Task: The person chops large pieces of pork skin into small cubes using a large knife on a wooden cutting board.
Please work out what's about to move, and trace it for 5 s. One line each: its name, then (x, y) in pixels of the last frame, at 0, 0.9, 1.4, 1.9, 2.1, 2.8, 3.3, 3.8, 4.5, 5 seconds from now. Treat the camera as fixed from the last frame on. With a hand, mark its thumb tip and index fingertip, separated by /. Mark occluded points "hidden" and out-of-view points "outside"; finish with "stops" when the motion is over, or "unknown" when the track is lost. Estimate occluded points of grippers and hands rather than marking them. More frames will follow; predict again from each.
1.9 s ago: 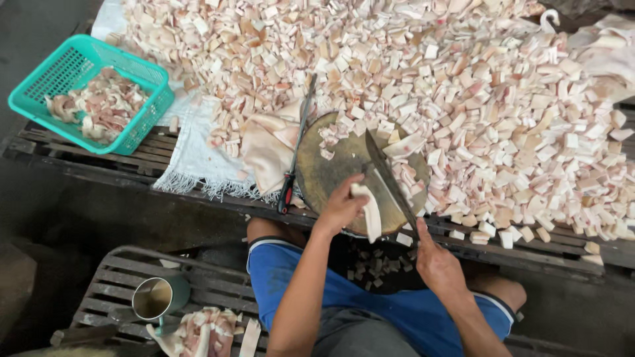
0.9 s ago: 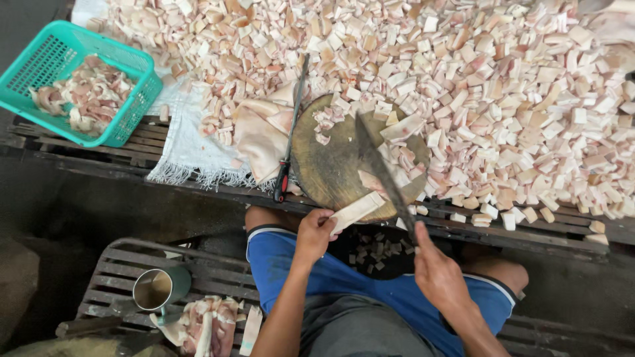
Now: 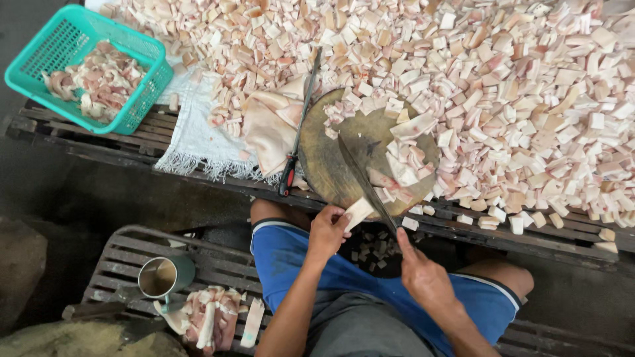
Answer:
large machete knife: (368, 187) (428, 154) (409, 181) (460, 190) (447, 198) (404, 185) (443, 164) (429, 156) (368, 189) (377, 192)
long pork skin strip: (358, 212) (363, 206) (377, 198) hidden hidden hidden hidden hidden hidden hidden
narrow pork skin strip: (399, 174) (399, 174) (399, 174) (399, 174) (384, 185) (382, 195) (369, 203) stops
left hand: (349, 215)/(346, 215) (352, 214)/(344, 205) (366, 200)/(365, 188) (382, 190)/(376, 177) (378, 178)/(369, 163) (360, 218)/(372, 209) (338, 226)/(349, 215) (343, 222)/(352, 213) (353, 219)/(358, 211) (351, 217)/(357, 210)
right hand: (408, 256)/(406, 225) (429, 254)/(439, 241) (422, 253)/(433, 222) (459, 260)/(475, 233) (451, 275)/(466, 246) (433, 256)/(437, 225) (439, 256)/(456, 233) (436, 253)/(449, 229) (407, 261)/(408, 232) (416, 264)/(420, 235)

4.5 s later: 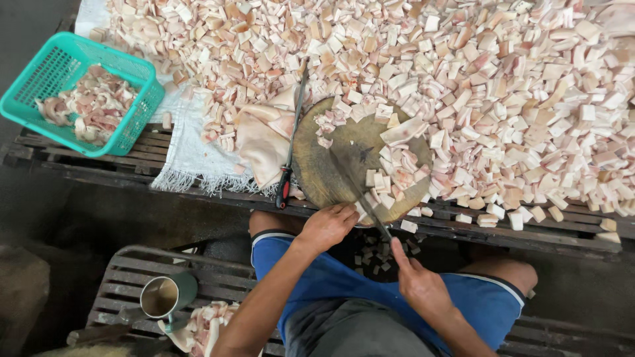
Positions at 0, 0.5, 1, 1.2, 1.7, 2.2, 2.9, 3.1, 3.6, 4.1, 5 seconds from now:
large machete knife: (361, 196) (370, 199) (430, 181) (442, 185) (447, 191) (370, 228) (416, 162) (486, 130) (373, 211) (410, 173) (392, 176)
wide pork skin strip: (404, 131) (404, 131) (404, 131) (410, 131) (403, 133) (338, 127) (358, 208) (349, 207) (324, 205) (353, 206) (357, 205)
left hand: (349, 226)/(353, 219) (347, 225)/(352, 218) (366, 171)/(365, 160) (396, 151)/(390, 134) (395, 151)/(383, 140) (335, 127)/(335, 121) (343, 212)/(340, 203) (333, 208)/(333, 201) (313, 209)/(314, 204) (340, 205)/(339, 199) (345, 206)/(339, 199)
right hand: (405, 266)/(404, 237) (413, 269)/(415, 240) (440, 253)/(450, 222) (447, 248)/(460, 220) (451, 259)/(465, 231) (423, 289)/(417, 256) (439, 252)/(453, 223) (466, 253)/(499, 235) (409, 275)/(411, 242) (437, 254)/(447, 224) (419, 253)/(425, 229)

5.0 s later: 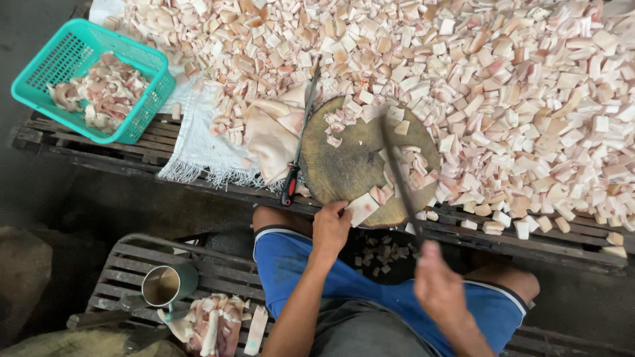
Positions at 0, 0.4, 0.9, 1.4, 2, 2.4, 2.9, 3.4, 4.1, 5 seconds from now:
large machete knife: (400, 180) (427, 159) (405, 172) (406, 191) (471, 202) (423, 213) (492, 211) (386, 233) (463, 183) (410, 197)
small pork skin scrap: hidden hidden hidden hidden hidden hidden hidden hidden (394, 128) (383, 203)
left hand: (350, 208)/(345, 201) (352, 206)/(348, 201) (355, 205)/(346, 201) (357, 181)/(357, 170) (389, 163)/(385, 157) (381, 138)/(386, 117) (378, 139)/(382, 116) (333, 140)/(330, 134) (392, 140)/(389, 135) (379, 214)/(376, 198)
right hand: (423, 261)/(430, 236) (437, 263)/(448, 243) (432, 265)/(442, 238) (433, 268)/(441, 236) (466, 269)/(482, 243) (450, 288)/(459, 259) (486, 285)/(503, 260) (436, 299)/(434, 275) (468, 255)/(481, 229) (437, 268)/(442, 235)

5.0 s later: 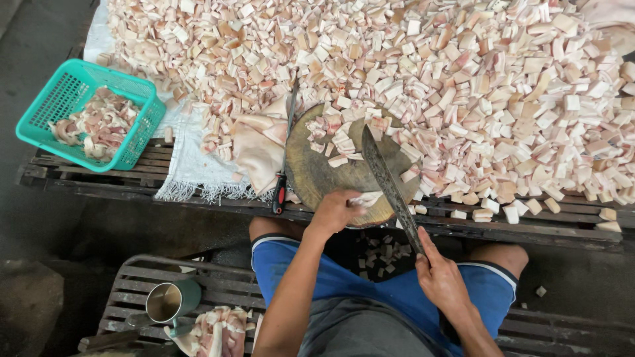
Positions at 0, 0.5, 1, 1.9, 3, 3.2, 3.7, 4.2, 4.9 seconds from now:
large machete knife: (390, 190) (411, 164) (390, 184) (427, 150) (422, 132) (471, 107) (416, 121) (416, 136) (410, 165)
large pork skin sheet: (257, 156) (257, 156) (257, 156) (257, 156) (257, 156) (257, 156) (257, 156) (271, 157) (260, 130)
left hand: (361, 210)/(358, 195) (357, 208)/(356, 199) (357, 209)/(353, 203) (352, 207)/(344, 201) (354, 163)/(313, 128) (395, 130)/(355, 97) (318, 118)/(308, 100) (269, 149)/(244, 139) (269, 132)/(261, 126)
right hand: (421, 258)/(424, 225) (439, 257)/(451, 226) (431, 264)/(433, 231) (444, 256)/(455, 233) (460, 194)/(457, 169) (475, 173)/(485, 146) (424, 176)/(433, 154) (425, 188)/(429, 173) (421, 221)/(421, 214)

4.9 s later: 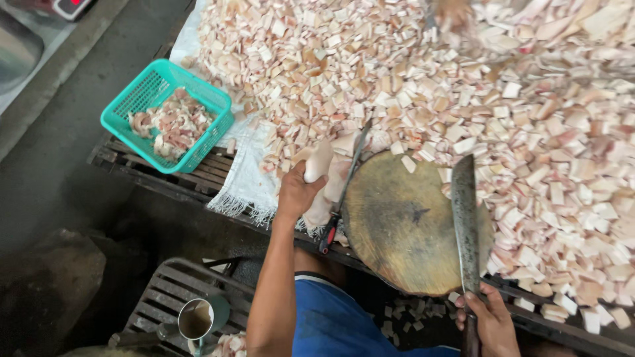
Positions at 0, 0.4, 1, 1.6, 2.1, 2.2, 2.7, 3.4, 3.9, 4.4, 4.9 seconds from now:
large machete knife: (466, 230) (524, 251) (531, 267) (571, 261) (539, 264) (540, 267) (501, 265) (474, 269) (463, 265) (432, 260) (443, 293)
large pork skin sheet: (320, 178) (450, 246) (449, 251) (460, 205) (431, 191) (431, 192) (421, 217) (410, 224) (413, 244) (413, 238) (411, 237)
left hand: (328, 179)/(320, 171) (428, 233)/(417, 221) (450, 211)/(429, 195) (412, 165)/(412, 160) (422, 230)/(424, 208) (417, 233)/(420, 218) (390, 270)/(391, 262) (400, 266)/(389, 261) (392, 219)/(379, 180) (380, 218)/(369, 212) (364, 227)/(360, 223)
right hand: (471, 295)/(471, 286) (511, 324)/(512, 316) (515, 333)/(516, 326) (542, 346)/(551, 326) (524, 347)/(534, 322) (524, 349)/(537, 323) outside/(520, 328) outside/(511, 324) outside/(502, 326) (459, 345)/(469, 309) (483, 351)/(487, 322)

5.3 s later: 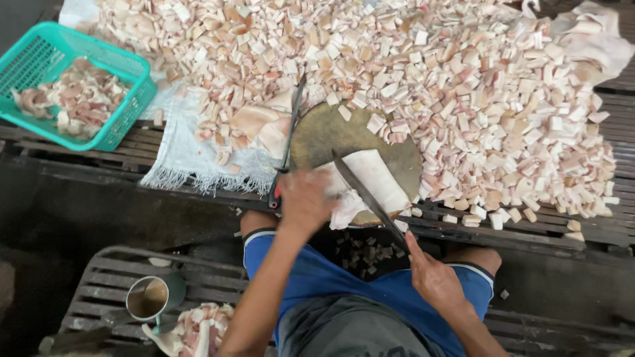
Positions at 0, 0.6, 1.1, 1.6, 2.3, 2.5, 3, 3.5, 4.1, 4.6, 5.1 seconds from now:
large machete knife: (369, 200) (365, 190) (413, 154) (390, 229) (361, 197) (362, 201) (376, 197) (378, 195) (427, 186) (402, 186) (491, 145)
large pork skin sheet: (359, 185) (351, 176) (356, 182) (354, 184) (360, 192) (358, 194) (359, 184) (317, 131) (383, 173) (369, 182) (365, 180)
left hand: (335, 205)/(321, 179) (349, 214)/(344, 202) (348, 204)/(348, 196) (340, 207)/(334, 196) (330, 205)/(328, 202) (321, 202)/(323, 199) (323, 201)/(325, 200) (322, 125)/(324, 111) (348, 202)/(346, 185) (349, 198)/(343, 195) (338, 200)/(332, 193)
right hand: (413, 262)/(412, 233) (407, 257)/(407, 227) (440, 249)/(453, 222) (430, 295)/(430, 265) (392, 262)/(394, 231) (395, 263)/(396, 232) (398, 251)/(410, 222) (420, 266)/(418, 233) (446, 255)/(456, 228) (426, 264)/(436, 236) (448, 256)/(474, 237)

